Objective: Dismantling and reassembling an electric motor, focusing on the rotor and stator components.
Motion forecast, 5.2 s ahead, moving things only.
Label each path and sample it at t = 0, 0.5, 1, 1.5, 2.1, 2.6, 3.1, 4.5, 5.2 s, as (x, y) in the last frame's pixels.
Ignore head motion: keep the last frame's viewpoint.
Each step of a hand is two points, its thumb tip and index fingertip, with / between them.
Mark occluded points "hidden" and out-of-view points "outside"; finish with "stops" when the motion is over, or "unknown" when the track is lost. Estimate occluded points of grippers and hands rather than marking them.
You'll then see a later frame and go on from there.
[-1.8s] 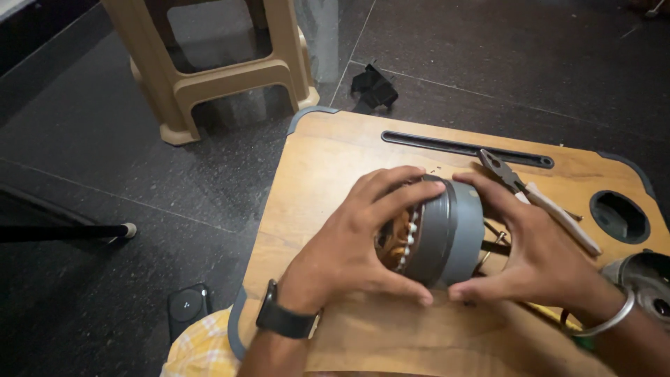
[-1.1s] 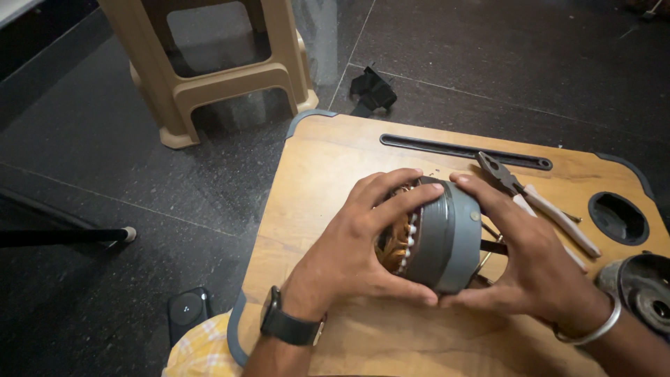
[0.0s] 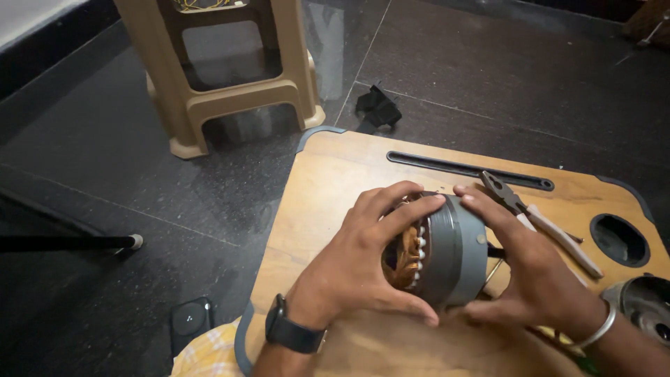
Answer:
grey electric motor body with copper windings: (440, 249) (435, 225) (444, 219) (453, 225) (449, 225) (444, 222) (419, 213) (433, 213) (446, 213)
blue-grey motor end cover: (642, 313) (642, 313) (642, 313) outside (666, 329) (636, 277) (607, 243) (587, 214) (567, 228)
left hand: (435, 325)/(440, 202) (412, 290)/(415, 191) (441, 233)/(419, 215) (478, 240)/(470, 196) (474, 236)/(424, 170) (466, 229)/(419, 173) (420, 205)/(382, 166) (450, 220)/(402, 169) (469, 223)/(419, 168)
right hand: (456, 314)/(465, 195) (476, 283)/(459, 178) (476, 235)/(444, 167) (649, 275)/outside outside/(664, 317) (649, 274)/(606, 246) (559, 236)/(560, 206) (482, 226)/(516, 178) (480, 255)/(508, 192)

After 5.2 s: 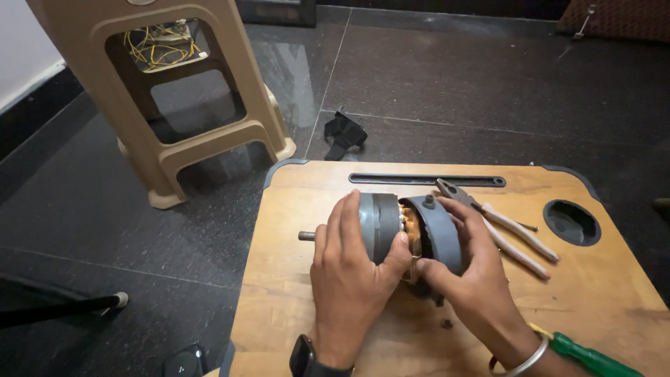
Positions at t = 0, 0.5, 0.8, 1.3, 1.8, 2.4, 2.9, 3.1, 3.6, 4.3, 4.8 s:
grey electric motor body with copper windings: (381, 230) (378, 231) (385, 230) (376, 224) (375, 226) (376, 227) (360, 222) (366, 223) (363, 224) (369, 220) (371, 230)
blue-grey motor end cover: (438, 239) (432, 243) (434, 240) (442, 233) (439, 237) (432, 238) (420, 234) (418, 235) (409, 236) (406, 225) (408, 226)
left hand: (402, 236)/(353, 192) (402, 233)/(352, 188) (403, 236)/(362, 189) (395, 228)/(361, 191) (394, 222)/(361, 189) (394, 227)/(360, 190) (376, 214)/(345, 182) (382, 221)/(350, 185) (381, 217)/(350, 182) (358, 203)/(333, 177) (389, 316)/(333, 191)
right hand: (423, 264)/(441, 201) (427, 293)/(441, 208) (428, 293)/(443, 208) (430, 285)/(443, 181) (430, 279)/(432, 183) (419, 284)/(428, 184) (402, 285)/(420, 180) (401, 290)/(413, 180) (399, 295)/(407, 188) (385, 280)/(400, 177) (398, 275)/(401, 172)

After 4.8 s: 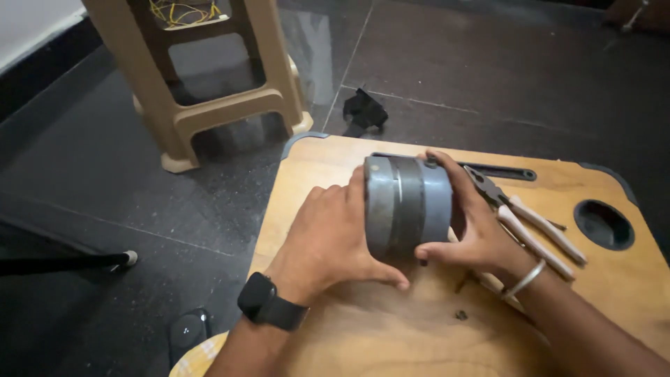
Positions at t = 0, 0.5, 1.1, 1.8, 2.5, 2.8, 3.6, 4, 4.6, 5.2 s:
grey electric motor body with copper windings: (396, 207) (399, 202) (401, 213) (402, 211) (401, 209) (402, 211) (402, 210) (411, 225) (404, 238) (409, 245)
blue-grey motor end cover: (435, 206) (441, 202) (431, 216) (431, 212) (428, 208) (429, 209) (432, 210) (445, 226) (440, 250) (431, 275)
pliers with pale pink handles: (509, 206) (509, 206) (506, 207) (504, 243) (464, 257) (457, 253) (460, 256) (540, 230) (555, 250) (485, 278)
left hand: (408, 296)/(359, 164) (442, 259)/(369, 170) (453, 203)/(400, 161) (453, 193)/(403, 146) (448, 183)/(385, 135) (452, 183)/(384, 142) (453, 189)/(377, 131) (469, 233)/(391, 152) (448, 283)/(361, 210) (424, 305)/(378, 210)
right hand: (420, 255)/(432, 150) (426, 252)/(436, 141) (531, 257)/(548, 216) (519, 313)/(497, 256) (476, 295)/(460, 282) (481, 294)/(461, 269) (480, 292)/(459, 263) (567, 307)/(554, 261) (590, 305)/(582, 262) (526, 356)/(519, 281)

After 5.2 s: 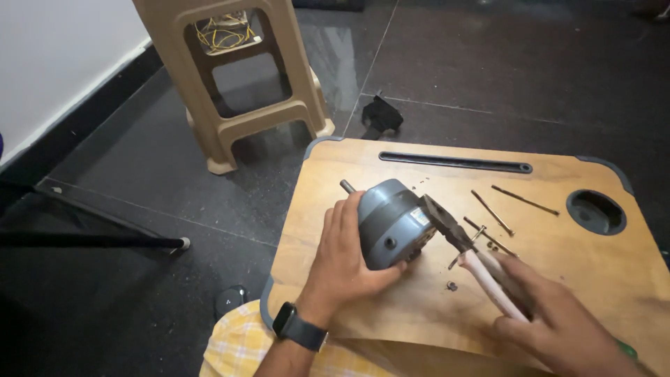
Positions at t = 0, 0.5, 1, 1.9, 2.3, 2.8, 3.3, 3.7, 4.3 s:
grey electric motor body with copper windings: (387, 215) (378, 214) (381, 220) (393, 231) (386, 182) (387, 183) (393, 188) stops
blue-grey motor end cover: (405, 238) (402, 228) (409, 225) (431, 235) (415, 192) (410, 204) (405, 211) (409, 215) (415, 209)
pliers with pale pink handles: (469, 251) (548, 227) (495, 234) (495, 204) (479, 163) (543, 269) (494, 204) (502, 222) (514, 244)
left hand: (401, 263)/(361, 188) (407, 251)/(349, 195) (419, 245)/(345, 205) (431, 262)/(365, 221) (423, 208)/(366, 166) (412, 222)/(369, 165) (398, 242)/(377, 164) (399, 241)/(376, 166) (417, 232)/(368, 166)
right hand: (501, 315)/(500, 253) (504, 306)/(515, 256) (474, 291)/(476, 250) (459, 240)/(457, 227) (433, 214)/(447, 184) (547, 265)/(562, 233) (530, 204)/(512, 181) (532, 226)/(515, 200) (485, 293)/(489, 274)

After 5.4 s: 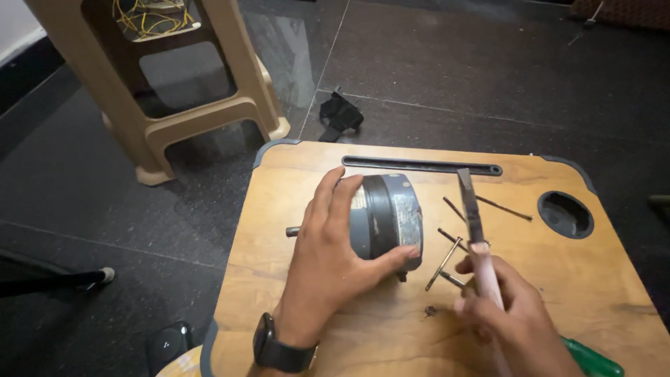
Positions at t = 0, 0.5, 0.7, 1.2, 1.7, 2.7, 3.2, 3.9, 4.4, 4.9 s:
grey electric motor body with copper windings: (372, 218) (374, 225) (377, 233) (380, 240) (378, 239) (374, 234) (376, 241) (379, 246) stops
blue-grey motor end cover: (405, 223) (412, 226) (418, 234) (425, 241) (424, 239) (419, 246) (421, 246) (420, 256) stops
pliers with pale pink handles: (478, 245) (462, 255) (497, 257) (437, 173) (423, 164) (425, 224) (427, 208) (420, 150) (422, 154) (420, 139)
left hand: (415, 253)/(356, 176) (410, 274)/(328, 180) (414, 288)/(333, 188) (406, 293)/(338, 245) (401, 291)/(338, 242) (405, 288)/(342, 240) (405, 287)/(344, 243) (383, 312)/(348, 227) stops
right hand: (465, 300)/(465, 277) (469, 317)/(461, 280) (483, 315)/(487, 275) (503, 176)/(449, 139) (470, 156)/(409, 124) (488, 225)/(436, 179) (491, 213)/(442, 164) (432, 159)/(422, 146) (424, 161)/(422, 148) (423, 161)/(425, 146)

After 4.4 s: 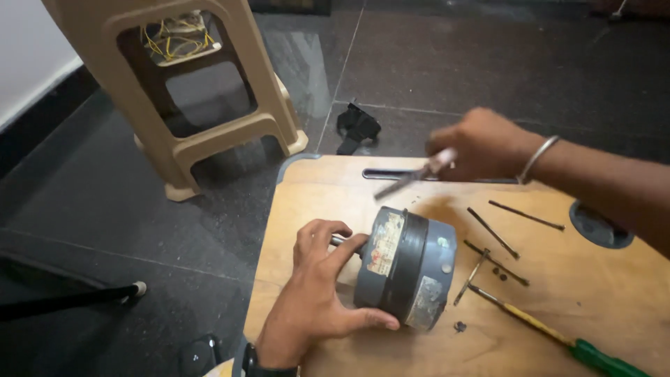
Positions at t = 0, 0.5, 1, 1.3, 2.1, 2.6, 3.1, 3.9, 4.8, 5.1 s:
grey electric motor body with copper windings: (394, 264) (394, 263) (394, 263) (396, 262) (400, 266) (395, 254) (387, 245) (395, 245) (399, 251) (401, 249)
blue-grey motor end cover: (433, 276) (432, 276) (433, 273) (439, 263) (442, 263) (436, 236) (402, 207) (397, 204) (365, 239) (364, 239)
pliers with pale pink handles: (431, 167) (429, 152) (462, 160) (559, 244) (599, 291) (421, 368) (451, 327) (485, 318) (469, 287) (477, 261)
left hand: (396, 331)/(363, 242) (395, 334)/(363, 243) (402, 328)/(360, 246) (413, 320)/(358, 252) (348, 273)/(345, 266) (351, 269)/(347, 278) (373, 288)/(364, 304) (388, 287)/(353, 201) (415, 306)/(344, 200) (385, 282)/(337, 202)
right hand: (434, 173)/(431, 160) (433, 173)/(434, 159) (466, 187)/(470, 175) (567, 285)/(575, 255) (607, 321)/(637, 296) outside/(452, 356) (460, 356)/(476, 297) (498, 332)/(495, 278) (500, 300)/(450, 297) (504, 279)/(451, 281)

